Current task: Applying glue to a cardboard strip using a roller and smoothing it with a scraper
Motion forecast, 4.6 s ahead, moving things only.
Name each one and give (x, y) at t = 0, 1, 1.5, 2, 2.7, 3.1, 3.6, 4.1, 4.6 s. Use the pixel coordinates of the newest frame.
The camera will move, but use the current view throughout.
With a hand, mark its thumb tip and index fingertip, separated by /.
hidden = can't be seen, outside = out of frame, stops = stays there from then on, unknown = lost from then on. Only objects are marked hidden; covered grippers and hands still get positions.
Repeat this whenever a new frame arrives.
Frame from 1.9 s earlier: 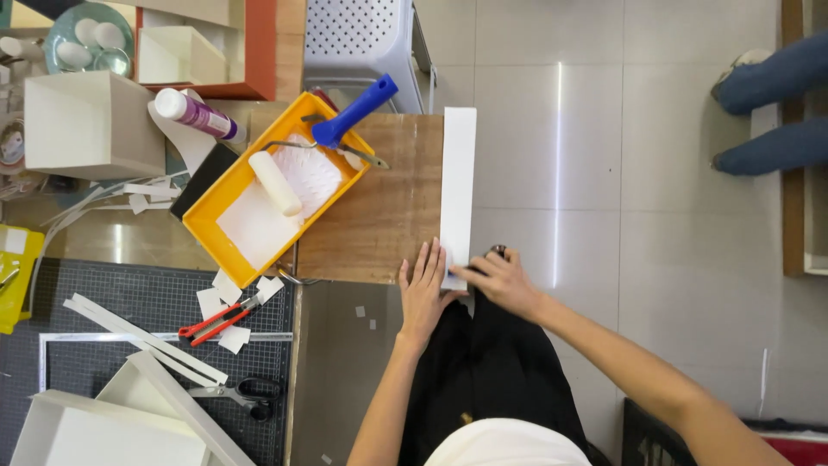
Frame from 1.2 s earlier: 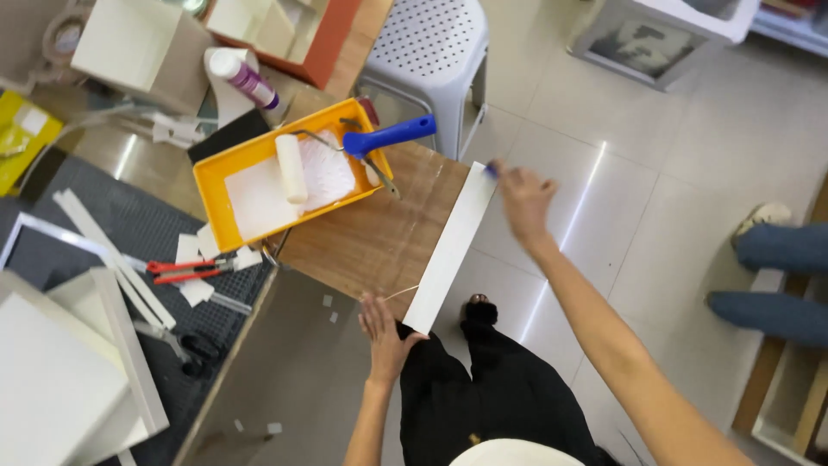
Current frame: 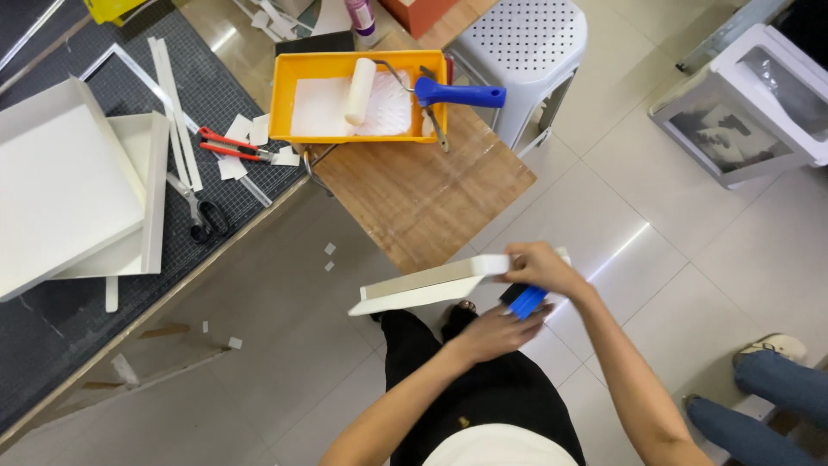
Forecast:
white paper-covered cardboard box lid: (433, 285) (490, 217) (480, 221) (478, 216) (475, 219) (474, 219) stops
blue and black scraper: (525, 300) (480, 260) (475, 255) (524, 219) (426, 284) (543, 180) (555, 170) (508, 201) (482, 222)
left hand: (530, 326)/(541, 323) (473, 236)/(460, 237) (472, 237)/(458, 230) (465, 229)/(491, 205) (459, 230)/(487, 206) (459, 229)/(486, 204) (456, 229)/(482, 204) (458, 227)/(484, 202) (452, 221)/(481, 202)
right hand: (501, 278)/(500, 260) (486, 222)/(501, 211) (479, 221)/(505, 214) (533, 212)/(541, 211) (419, 286)/(433, 277) (536, 179)/(555, 176) (546, 170)/(570, 166) (508, 213)/(517, 191) (483, 238)/(490, 216)

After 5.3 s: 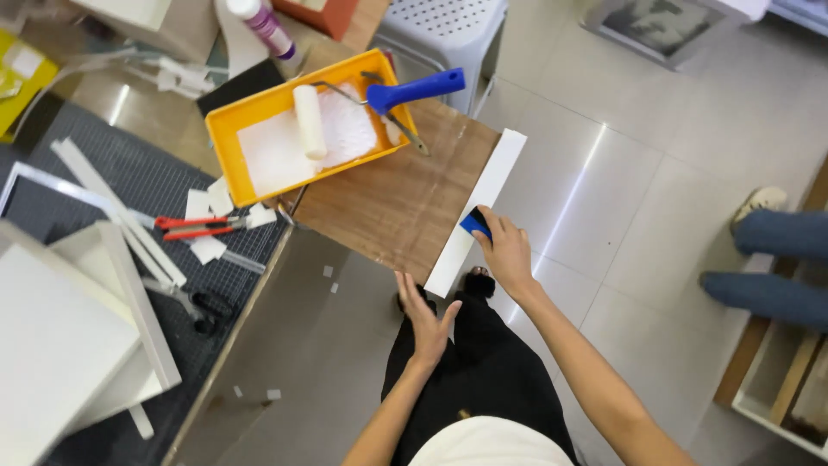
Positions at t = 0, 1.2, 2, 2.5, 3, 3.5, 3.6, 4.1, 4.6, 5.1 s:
white paper-covered cardboard box lid: (475, 212) (474, 215) (472, 225) (469, 228) (470, 229) (473, 219) stops
blue and black scraper: (476, 224) (457, 260) (443, 275) (440, 273) (433, 287) (434, 295) (440, 304) (438, 306) (444, 273) (478, 230)
left hand: (460, 300)/(406, 271) (435, 288)/(432, 277) (408, 294)/(427, 262) (407, 297)/(426, 263) (405, 301)/(435, 267) (447, 293)/(414, 276) (448, 295)/(418, 276) (448, 295)/(422, 278) stops
right hand: (475, 232)/(480, 207) (469, 270)/(456, 252) (448, 286)/(442, 262) (442, 283)/(442, 256) (439, 284)/(429, 259) (437, 294)/(422, 292) (441, 303)/(430, 302) (438, 306)/(428, 303) (449, 276)/(437, 272) (475, 240)/(481, 213)

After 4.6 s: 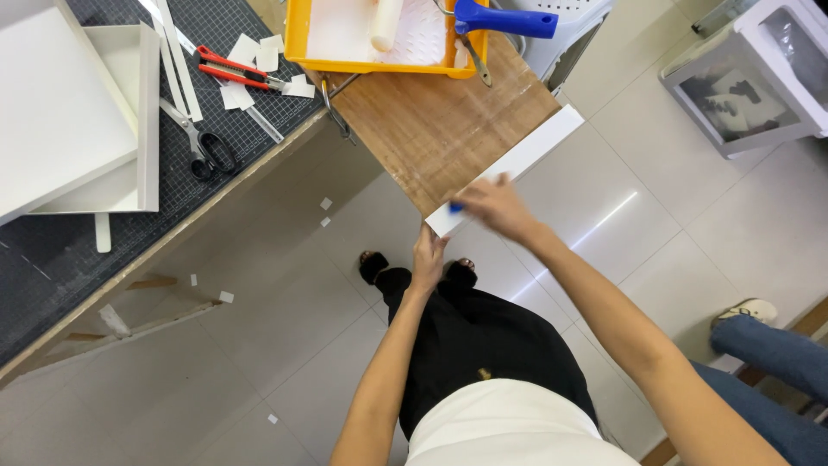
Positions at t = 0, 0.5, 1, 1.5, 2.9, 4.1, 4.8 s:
blue and black scraper: (457, 206) (505, 182) (507, 155) (459, 193) (480, 178) (518, 159) (560, 120)
left hand: (448, 230)/(427, 207) (447, 233)/(430, 213) (457, 216)/(428, 205) (463, 213)/(432, 203) (448, 223)/(429, 216) (444, 235)/(426, 216) (449, 263)/(414, 265)
right hand: (460, 209)/(451, 202) (498, 189)/(515, 166) (510, 153)/(500, 143) (463, 191)/(451, 184) (479, 185)/(480, 160) (513, 168)/(510, 150) (570, 151)/(568, 98)

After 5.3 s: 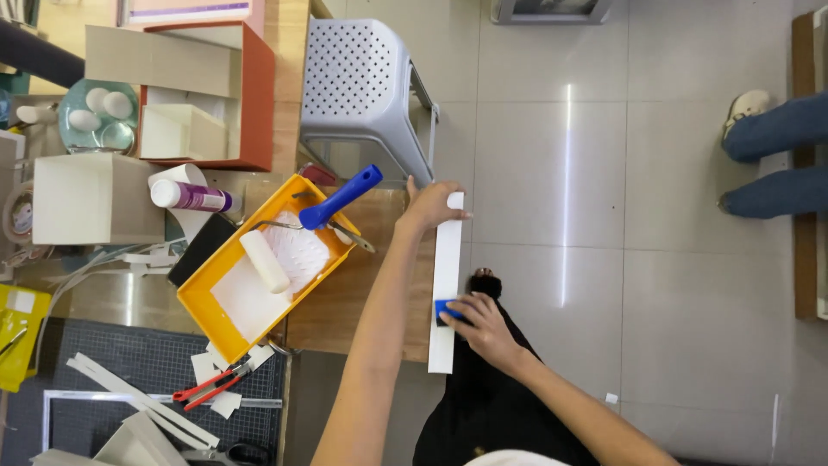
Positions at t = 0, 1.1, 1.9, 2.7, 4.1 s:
blue and black scraper: (448, 312) (452, 201) (452, 231) (452, 202) (465, 303)
left hand: (465, 215)/(464, 194) (443, 193)/(461, 192) (445, 194)/(460, 195) (442, 191)/(460, 195) (418, 235)/(419, 223)
right hand: (457, 321)/(442, 318) (459, 207)/(450, 207) (461, 234)/(448, 234) (460, 208)/(451, 210) (464, 312)/(452, 295)

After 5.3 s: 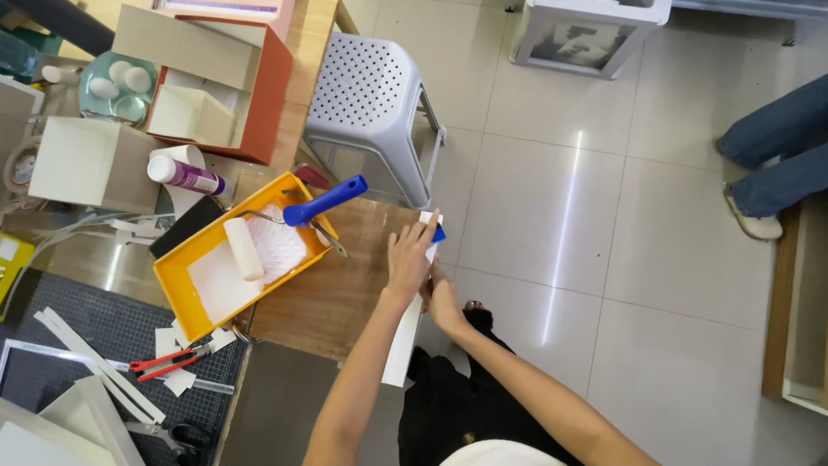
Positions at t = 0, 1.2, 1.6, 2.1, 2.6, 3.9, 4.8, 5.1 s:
blue and black scraper: (437, 233) (404, 265) (390, 318) (391, 313) (385, 336) (389, 309) (381, 373) (375, 369)
left hand: (428, 246)/(438, 214) (405, 277)/(394, 248) (391, 330)/(378, 299) (391, 326)/(382, 294) (384, 333)/(365, 310) (402, 373)/(386, 366) (404, 383)/(388, 366) (405, 382)/(393, 365)
right hand: (419, 280)/(435, 258) (426, 279)/(433, 261) (415, 294)/(430, 275) (416, 292)/(431, 271) (381, 324)/(368, 316) (398, 308)/(391, 304) (385, 381)/(371, 362) (383, 374)/(364, 356)

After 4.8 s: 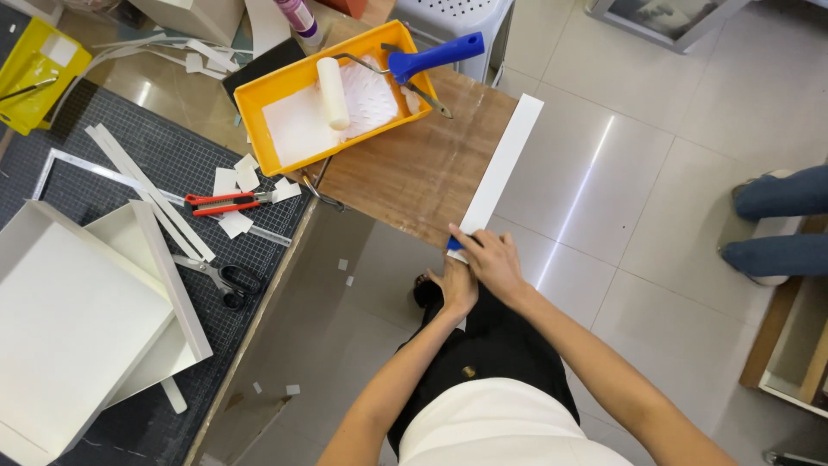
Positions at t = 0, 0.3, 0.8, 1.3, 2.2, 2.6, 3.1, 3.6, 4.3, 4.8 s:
white paper-covered cardboard box lid: (497, 177) (496, 179) (496, 179) (487, 188) (487, 188) (487, 190) (489, 189) (524, 159) (495, 189) (497, 186)
blue and black scraper: (457, 242) (451, 237) (467, 229) (525, 116) (517, 164) (527, 130) (527, 126) (503, 162) (545, 100) (543, 89)
left hand: (475, 259)/(457, 243) (471, 261)/(458, 246) (472, 256)/(452, 247) (471, 256)/(454, 251) (475, 255)/(461, 245) (474, 257)/(463, 250) (477, 256)/(466, 250) (513, 188)/(494, 177) (531, 107)/(557, 76) (528, 100)/(552, 64)
right hand: (459, 251)/(450, 229) (457, 244)/(445, 221) (475, 235)/(463, 221) (531, 124)/(530, 97) (528, 175)/(508, 155) (537, 145)/(526, 119) (540, 140)/(524, 115) (497, 182)/(503, 149) (497, 175)/(522, 159) (499, 172)/(524, 157)

